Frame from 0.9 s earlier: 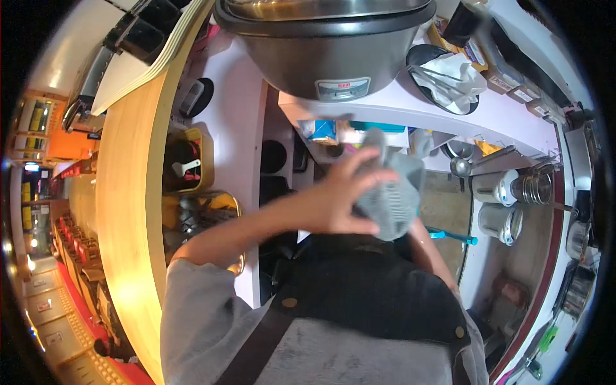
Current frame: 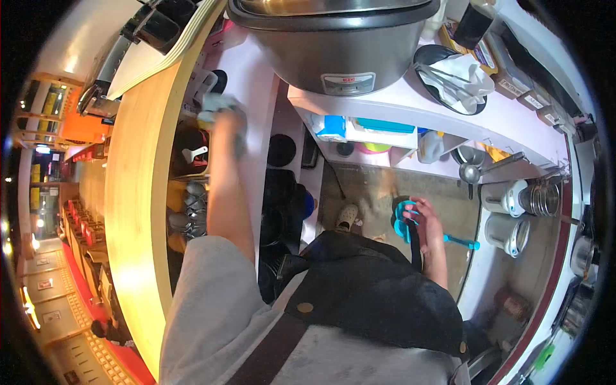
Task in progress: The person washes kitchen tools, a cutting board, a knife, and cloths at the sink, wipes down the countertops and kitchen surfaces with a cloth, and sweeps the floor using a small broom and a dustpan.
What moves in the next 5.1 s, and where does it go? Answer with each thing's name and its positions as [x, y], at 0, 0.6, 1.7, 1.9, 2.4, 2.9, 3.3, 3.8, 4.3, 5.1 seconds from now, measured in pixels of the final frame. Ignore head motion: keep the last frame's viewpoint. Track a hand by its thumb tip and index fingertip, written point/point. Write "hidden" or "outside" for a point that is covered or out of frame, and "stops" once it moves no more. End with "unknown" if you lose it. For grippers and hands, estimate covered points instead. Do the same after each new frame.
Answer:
grey-green cleaning cloth: [221, 114] [245, 66] [350, 222] [305, 226] [210, 235] stops
small teal broom: [452, 240] [452, 240] [452, 240] [452, 240] [452, 240] [445, 233] [439, 228] [431, 222] [406, 225] [360, 224]
teal long-handled dustpan: [404, 223] [404, 223] [404, 223] [404, 223] [404, 223] [414, 216] [412, 213] [409, 214] [404, 222] [418, 245]
left hand: [242, 121]/[239, 111] [253, 72]/[250, 65] [338, 206]/[346, 197] [277, 236]/[279, 217] [377, 240]/[386, 217] [472, 259]/[475, 256] [458, 250]/[465, 247] [440, 207]/[439, 206] [375, 236]/[376, 225] [334, 250]/[335, 239]
right hand: [418, 204]/[412, 199] [424, 200]/[419, 196] [407, 235]/[403, 229] [404, 240]/[400, 236] [448, 263]/[452, 254] [456, 243]/[454, 237] [437, 224]/[438, 223] [425, 250]/[430, 244] [444, 274]/[446, 271] [455, 298]/[459, 293]

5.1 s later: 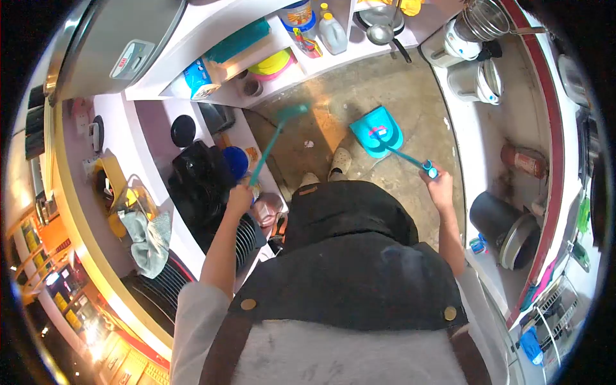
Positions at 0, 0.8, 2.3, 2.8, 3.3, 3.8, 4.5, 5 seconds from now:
small teal broom: [269, 147] [267, 181] [296, 175] [293, 170] [321, 146] [367, 153] [401, 137] [390, 105]
teal long-handled dustpan: [378, 135] [375, 147] [399, 157] [393, 163] [391, 155] [391, 154] [424, 172] [431, 175]
left hand: [252, 187]/[250, 176] [283, 214]/[278, 209] [315, 198]/[313, 201] [312, 203]/[308, 199] [325, 176]/[321, 177] [351, 203]/[347, 195] [365, 173]/[367, 161] [362, 132]/[359, 127]
right hand: [423, 173]/[426, 165] [428, 218]/[431, 211] [457, 217]/[457, 209] [459, 215]/[458, 206] [464, 199]/[464, 192] [469, 214]/[468, 206] [486, 242]/[490, 235] [486, 248]/[490, 242]

